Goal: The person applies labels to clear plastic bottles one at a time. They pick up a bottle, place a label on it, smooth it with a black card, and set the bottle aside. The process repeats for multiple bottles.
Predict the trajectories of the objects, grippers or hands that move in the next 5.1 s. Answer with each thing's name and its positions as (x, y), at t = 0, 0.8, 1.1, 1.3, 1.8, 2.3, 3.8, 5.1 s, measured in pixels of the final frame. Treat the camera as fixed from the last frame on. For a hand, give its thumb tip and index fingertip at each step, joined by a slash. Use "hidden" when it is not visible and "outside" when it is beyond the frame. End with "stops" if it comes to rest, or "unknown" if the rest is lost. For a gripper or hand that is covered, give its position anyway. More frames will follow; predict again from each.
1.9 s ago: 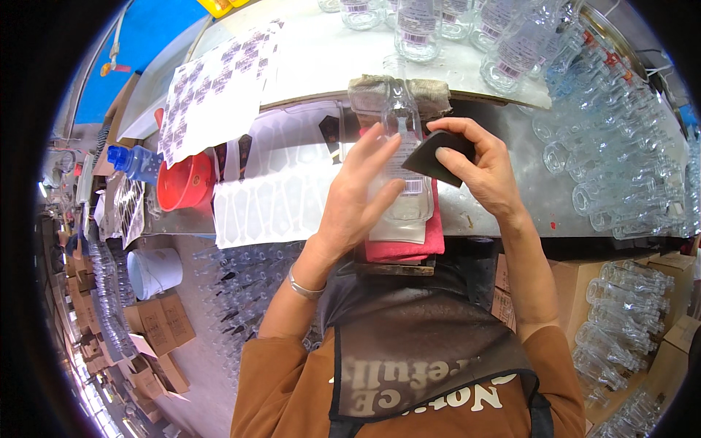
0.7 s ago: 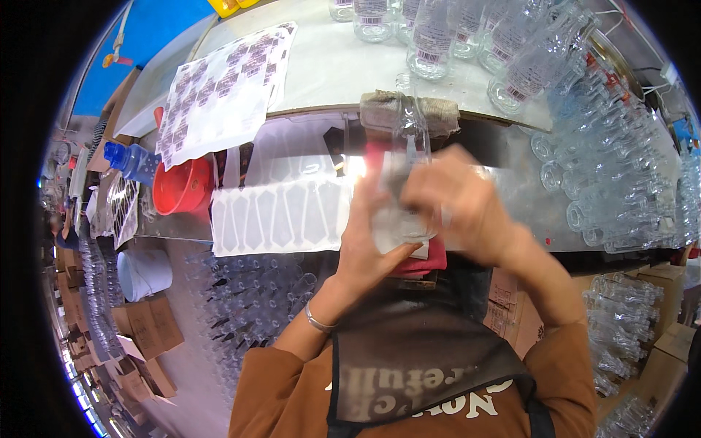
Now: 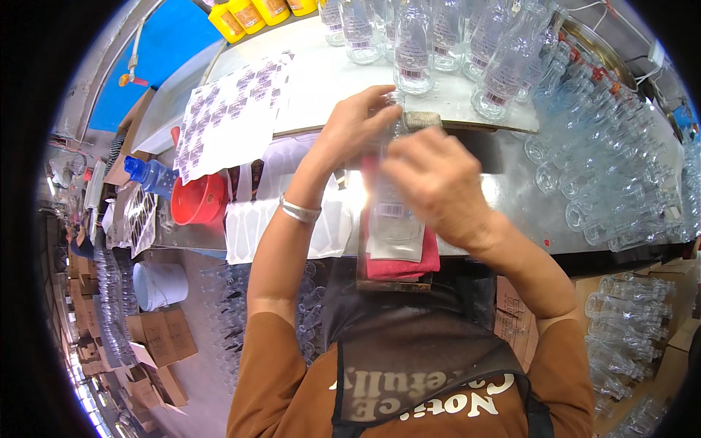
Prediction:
clear bottle: (394, 181) (399, 192) (317, 96) (284, 38) (286, 29) (311, 21) stops
black smoothing card: hidden hidden (463, 248) (453, 241) (467, 214) (595, 179) hidden hidden
left hand: (393, 108)/(387, 89) (392, 126)/(384, 98) (267, 28)/(257, 14) outside outside (259, 23)/(244, 15) (402, 219)/(382, 175) (317, 267)/(301, 235)
right hand: (401, 182)/(395, 171) (416, 307)/(410, 295) (461, 255)/(457, 242) (454, 247)/(451, 235) (462, 221)/(458, 203) (606, 140)/(620, 130) (417, 229)/(420, 199) (469, 230)/(465, 213)

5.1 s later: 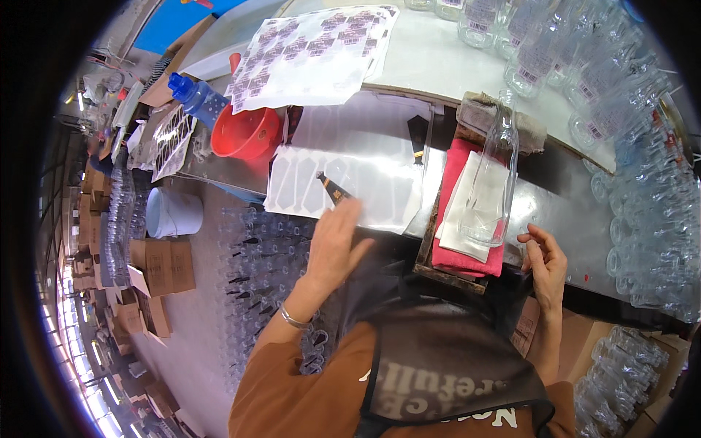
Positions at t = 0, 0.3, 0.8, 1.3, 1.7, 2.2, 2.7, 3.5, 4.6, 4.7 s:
black smoothing card: hidden hidden hidden hidden hidden hidden (509, 263) (509, 263) (494, 245) (513, 178)
black tie-shaped label: (334, 191) (326, 202) (510, 170) (502, 189) (492, 189) (492, 191) (491, 187) (491, 186) (503, 190) (503, 190)
left hand: (363, 237)/(356, 199) (324, 222)/(328, 213) (482, 184)/(503, 173) (481, 227)/(491, 201) (488, 185)/(498, 141) (488, 185)/(494, 136) (474, 205)/(464, 158) (477, 203)/(468, 161) (452, 177)/(456, 159) (451, 155)/(457, 147)
right hand: (528, 242)/(527, 225) (527, 245)/(526, 229) (491, 250)/(505, 211) (501, 236)/(503, 201) (494, 199)/(503, 171) (496, 196)/(500, 171) (499, 215)/(502, 187) (496, 212)/(498, 187) (502, 222)/(492, 208) (518, 185)/(512, 167)

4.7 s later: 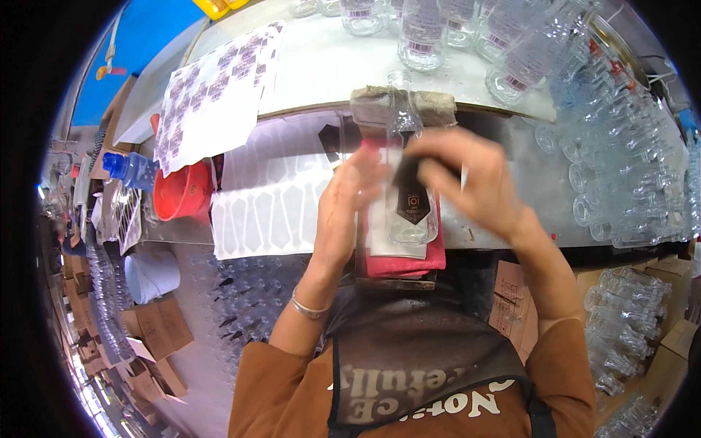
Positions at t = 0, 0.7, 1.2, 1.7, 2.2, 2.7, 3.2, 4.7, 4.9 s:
black smoothing card: (422, 170) (473, 205) (450, 163) (449, 125) (404, 155) (412, 163) (426, 212) hidden hidden
black tie-shaped label: (412, 188) (407, 187) (409, 187) (413, 191) (413, 191) (413, 191) (408, 187) (403, 168) (401, 173)
left hand: (350, 165)/(366, 149) (395, 116)/(388, 130) (386, 126)/(402, 134) (373, 119)/(409, 126) (358, 121)/(392, 128) (340, 150)/(356, 141) (411, 227)/(375, 170) (404, 232)/(380, 177) (407, 240)/(381, 182)
right hand: (432, 174)/(418, 158) (485, 202)/(483, 180) (461, 153)/(462, 137) (451, 129)/(449, 110) (415, 166)/(407, 160) (431, 182)/(422, 168) (447, 214)/(438, 201) (437, 222)/(434, 207) (435, 228)/(437, 205)

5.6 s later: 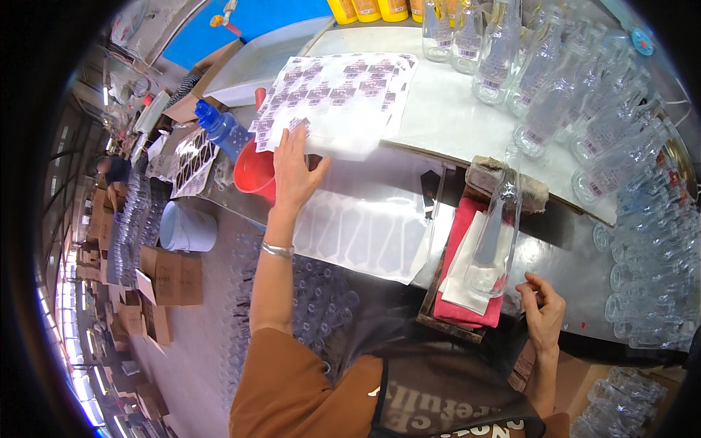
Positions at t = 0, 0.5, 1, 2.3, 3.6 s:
black smoothing card: hidden hidden hidden (505, 294) (517, 252)
clear label with purple text and barcode: (297, 127) (295, 140) (326, 161) (489, 239) (493, 243)
left hand: (325, 155)/(300, 127) (297, 157)/(296, 144) (326, 175)/(330, 164) (482, 248)/(493, 216) (482, 254)/(492, 220)
right hand: (525, 288)/(528, 276) (525, 293)/(527, 280) (521, 298)/(524, 285) (497, 248)/(499, 227) (528, 246)/(527, 226)

